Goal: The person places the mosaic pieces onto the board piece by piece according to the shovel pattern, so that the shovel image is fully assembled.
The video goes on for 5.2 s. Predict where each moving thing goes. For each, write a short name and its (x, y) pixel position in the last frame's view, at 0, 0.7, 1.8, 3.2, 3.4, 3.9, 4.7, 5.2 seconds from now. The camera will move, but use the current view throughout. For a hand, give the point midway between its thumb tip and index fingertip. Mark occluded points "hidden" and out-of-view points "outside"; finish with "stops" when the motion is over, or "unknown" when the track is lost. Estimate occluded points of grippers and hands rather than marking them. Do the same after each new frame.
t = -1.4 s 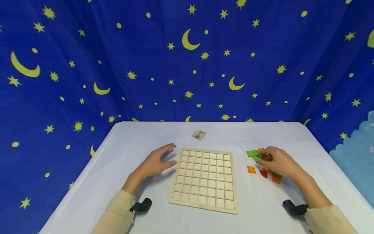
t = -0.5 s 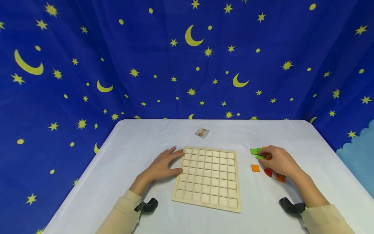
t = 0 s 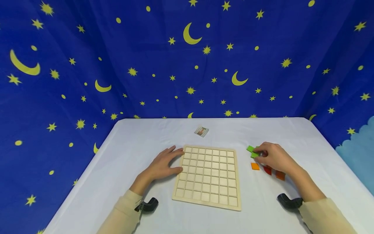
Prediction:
green square tile: (255, 155) (244, 153) (237, 154) (219, 151) (216, 151) (211, 150) (203, 150) (201, 151)
right hand: (252, 156) (242, 154) (234, 154) (216, 151) (213, 151) (208, 150) (201, 152) (199, 152)

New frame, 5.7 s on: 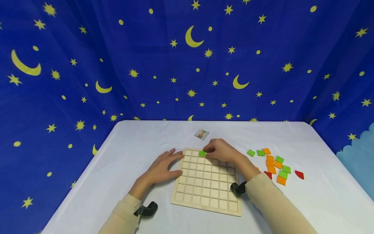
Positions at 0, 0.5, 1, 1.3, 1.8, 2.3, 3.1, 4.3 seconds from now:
green square tile: (251, 153) (251, 153) hidden hidden hidden (251, 154) (251, 154) (235, 155)
right hand: (203, 154) (214, 154) (223, 152) (230, 152) (242, 153) (248, 154) (249, 155) (233, 155)

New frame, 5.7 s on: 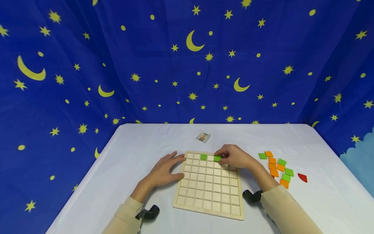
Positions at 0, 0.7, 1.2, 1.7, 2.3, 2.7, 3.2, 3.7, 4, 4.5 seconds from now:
right hand: (215, 159) (210, 159) (209, 159) (211, 159) (225, 157) (237, 157) (246, 158) (256, 158) (259, 157) (261, 157)

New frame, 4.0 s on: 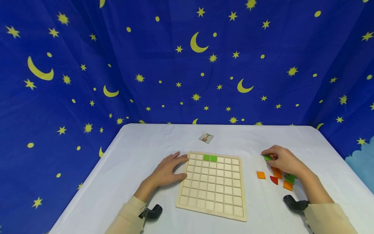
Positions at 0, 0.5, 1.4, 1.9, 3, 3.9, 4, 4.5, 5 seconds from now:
green square tile: (268, 158) (267, 158) (257, 157) (249, 157) (228, 155) (221, 158) stops
right hand: (263, 159) (264, 159) (254, 158) (246, 157) (226, 155) (219, 159) (219, 160) (218, 159) (228, 157)

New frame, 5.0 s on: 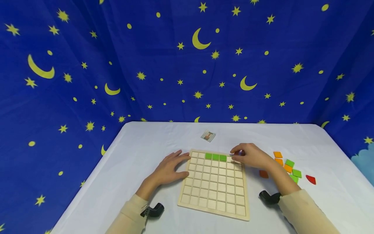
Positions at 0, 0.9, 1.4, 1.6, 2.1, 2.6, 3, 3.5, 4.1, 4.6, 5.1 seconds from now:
orange square tile: (278, 155) (278, 155) (278, 155) (278, 155) (278, 155) (277, 154) (274, 154) (262, 154) (256, 155) (249, 155) (242, 154)
right hand: (230, 156) (253, 156) (262, 154) (268, 153) (276, 155) (276, 155) (272, 155) (261, 155) (254, 156) (248, 155) (240, 155)

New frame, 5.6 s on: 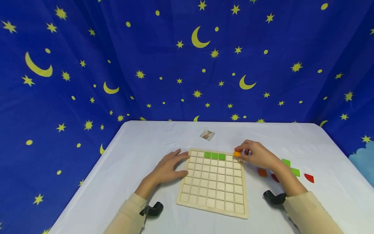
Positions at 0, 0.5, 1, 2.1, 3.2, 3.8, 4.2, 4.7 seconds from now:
orange square tile: (237, 154) (231, 157) (228, 158) (216, 161) stops
right hand: (236, 154) (230, 157) (226, 159) (214, 163) (213, 163) (226, 159) (235, 158) (252, 155)

